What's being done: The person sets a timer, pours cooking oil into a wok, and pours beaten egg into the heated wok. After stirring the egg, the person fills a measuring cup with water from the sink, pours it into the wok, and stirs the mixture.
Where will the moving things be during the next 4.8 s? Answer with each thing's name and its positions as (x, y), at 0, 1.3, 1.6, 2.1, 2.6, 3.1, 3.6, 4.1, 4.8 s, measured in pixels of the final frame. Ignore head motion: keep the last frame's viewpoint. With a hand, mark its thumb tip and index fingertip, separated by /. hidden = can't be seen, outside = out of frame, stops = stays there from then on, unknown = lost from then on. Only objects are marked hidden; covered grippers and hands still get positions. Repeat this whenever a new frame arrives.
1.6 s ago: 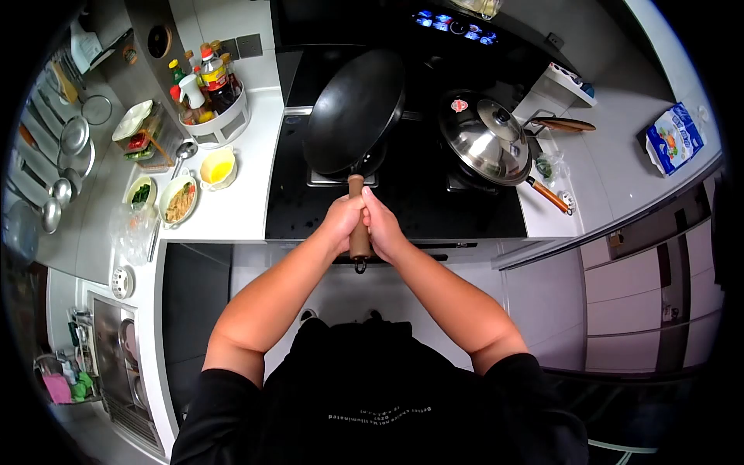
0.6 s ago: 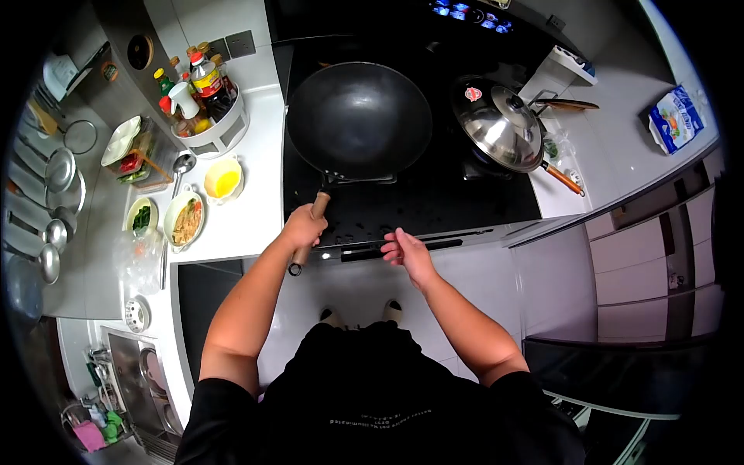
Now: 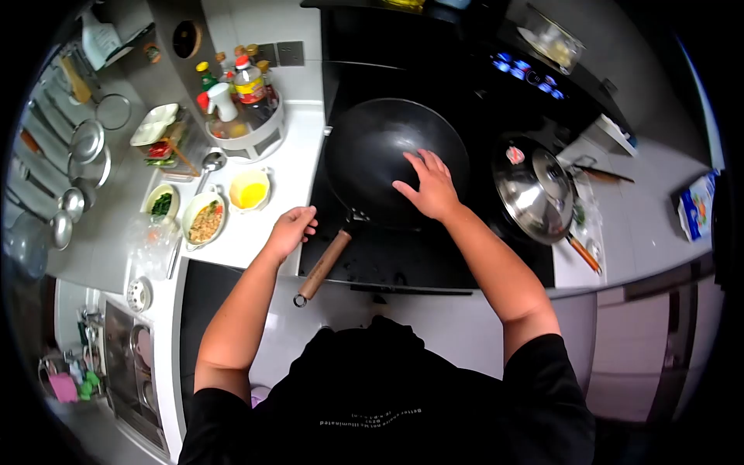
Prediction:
left hand: (312, 209)/(316, 215) (319, 216)/(319, 221) (351, 259)/(331, 253) (368, 255)/(362, 254) (286, 247)/(282, 230) (348, 293)/(346, 288) (357, 279)/(354, 274) (350, 269)/(349, 266) (326, 213)/(327, 217)
right hand: (398, 185)/(409, 154) (378, 178)/(378, 148) (391, 171)/(392, 151) (488, 275)/(488, 270) (493, 289)/(492, 285) (493, 273)/(492, 269) (467, 276)/(468, 270) (451, 282)/(453, 274) (417, 220)/(435, 174)

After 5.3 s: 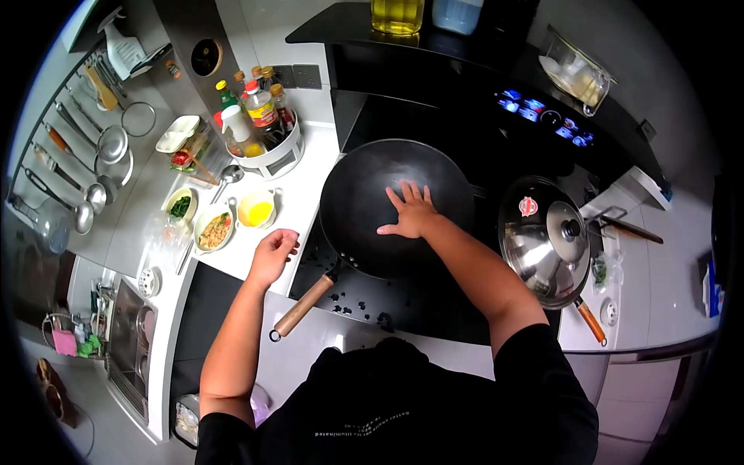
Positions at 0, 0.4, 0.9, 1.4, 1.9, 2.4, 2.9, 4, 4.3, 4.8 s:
black wok with wooden handle: (396, 208) (396, 208) (396, 208) (395, 208) (392, 207) (389, 186) (371, 187) (391, 209) (381, 193) (381, 193)
left hand: (293, 236)/(298, 239) (312, 228)/(318, 228) (323, 245)/(324, 242) (335, 300)/(327, 293) (341, 303)/(336, 298) (294, 296)/(290, 283) (315, 290)/(313, 288) (328, 284)/(323, 281) (288, 258)/(284, 251) (95, 297)/(84, 289)

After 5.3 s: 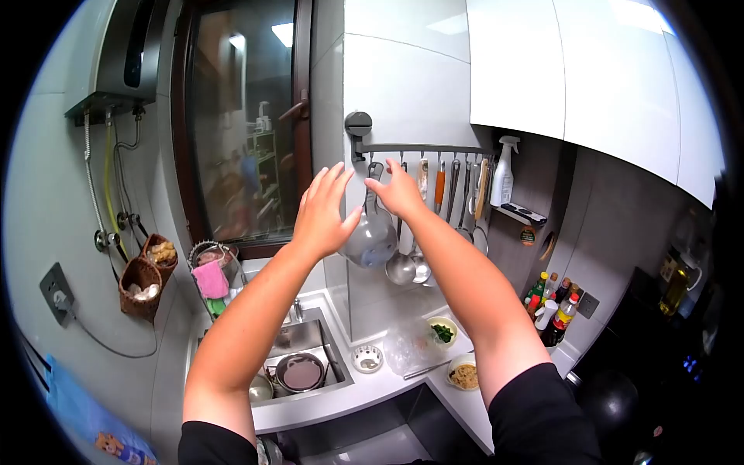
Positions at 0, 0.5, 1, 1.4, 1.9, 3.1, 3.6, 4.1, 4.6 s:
translucent gray measuring cup with long handle: (370, 236) (367, 243) (299, 355) (262, 349) (277, 348) (269, 350) stops
left hand: (356, 211)/(350, 172) (361, 193)/(354, 167) (305, 353)/(297, 353) (269, 351)/(267, 343) (237, 320)/(230, 316) (234, 340)/(245, 349) (240, 343)/(250, 349) (242, 344)/(247, 346) (240, 344)/(245, 344)
right hand: (369, 181)/(393, 156) (372, 177)/(379, 182) (315, 316)/(311, 315) (289, 355)/(291, 347) (280, 343)/(285, 340) stops

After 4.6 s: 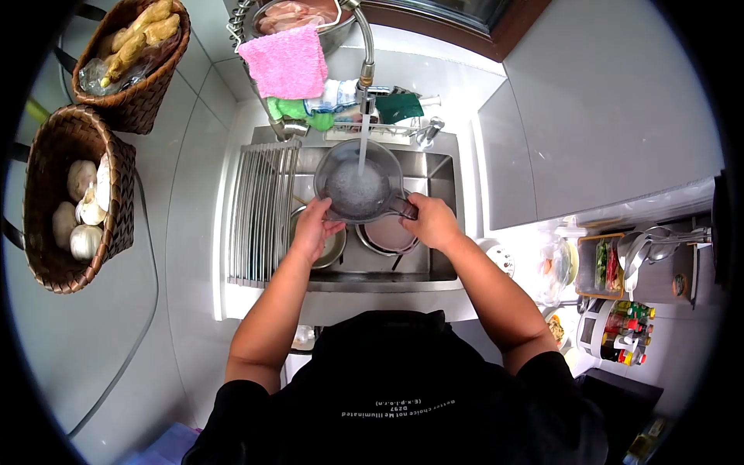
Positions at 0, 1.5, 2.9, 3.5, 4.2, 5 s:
translucent gray measuring cup with long handle: (359, 181) (357, 185) (358, 187) (361, 184) (363, 180) (459, 251)
left hand: (326, 200)/(333, 195) (325, 205)/(331, 201) (318, 202)/(329, 203) (305, 180)/(304, 168) (306, 134)/(304, 128) (416, 219)/(423, 224)
right hand: (405, 222)/(413, 210) (403, 225)/(408, 212) (402, 226)/(406, 206) (403, 223)/(407, 206) (405, 213)/(409, 204) (490, 310)/(496, 302)

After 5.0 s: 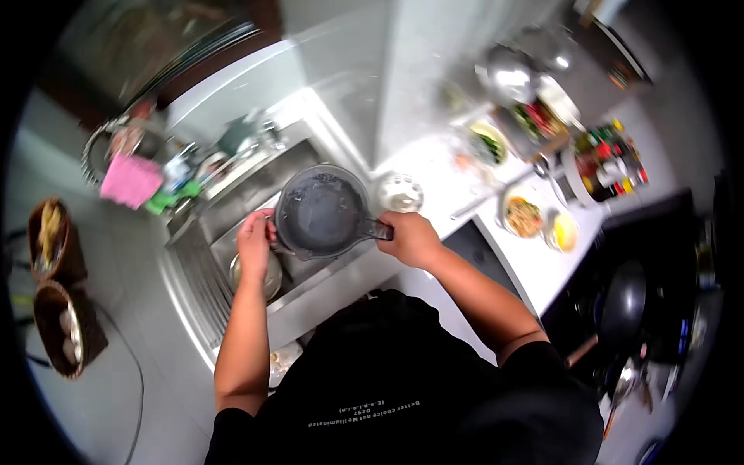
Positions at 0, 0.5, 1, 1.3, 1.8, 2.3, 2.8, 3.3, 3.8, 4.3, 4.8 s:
translucent gray measuring cup with long handle: (323, 212) (506, 223) (549, 261) (545, 268) (548, 260) (554, 255) (560, 260) stops
glass oil jug with white lid: (710, 251) (710, 251) (710, 251) (710, 251) (710, 251) (710, 251) (710, 251) (710, 251) (710, 251) (708, 256) (672, 340)
left hand: (261, 214)/(274, 213) (457, 208)/(460, 217) (522, 229)/(521, 238) (516, 235)/(515, 243) (507, 235)/(504, 243) (498, 233)/(497, 240) (561, 269)/(559, 276) (625, 318)/(622, 321) unknown
right hand: (383, 243)/(386, 231) (529, 276)/(535, 270) (545, 306)/(550, 304) (534, 309)/(539, 310) (533, 297)/(538, 299) (535, 279)/(538, 287) (594, 316)/(584, 327) (628, 370)/(621, 376) unknown

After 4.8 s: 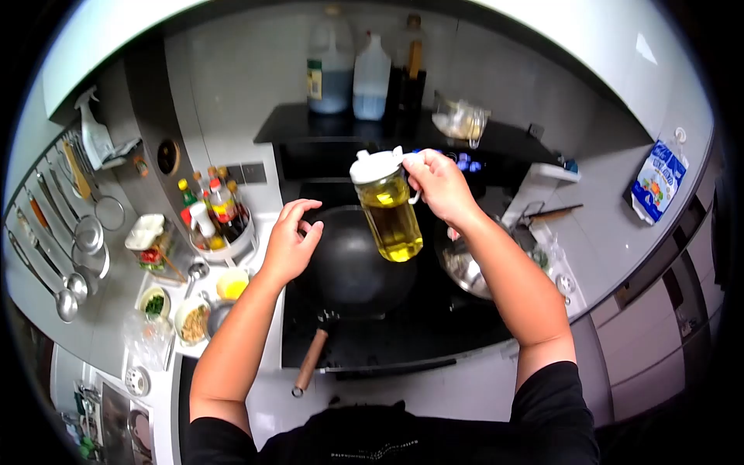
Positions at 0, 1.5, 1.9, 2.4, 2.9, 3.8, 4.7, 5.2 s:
black wok with wooden handle: (351, 262) (351, 262) (351, 262) (351, 262) (351, 262) (352, 264) (368, 261) (369, 268)
glass oil jug with white lid: (387, 207) (400, 256) (378, 216) (341, 99) (323, 97) (323, 122) stops
left hand: (320, 227)/(319, 206) (296, 297)/(296, 287) (312, 267)/(314, 257) (331, 145)/(337, 120) (319, 146)/(315, 119) (333, 368)/(339, 367) (296, 409)/(304, 405) (315, 409)/(322, 404)
right hand: (405, 161)/(408, 173) (383, 223)/(393, 225) (397, 185)/(396, 197) (367, 54)/(364, 71) (338, 62)/(338, 73) (347, 363)/(350, 374) (398, 365)/(407, 350) (415, 362)/(419, 359)

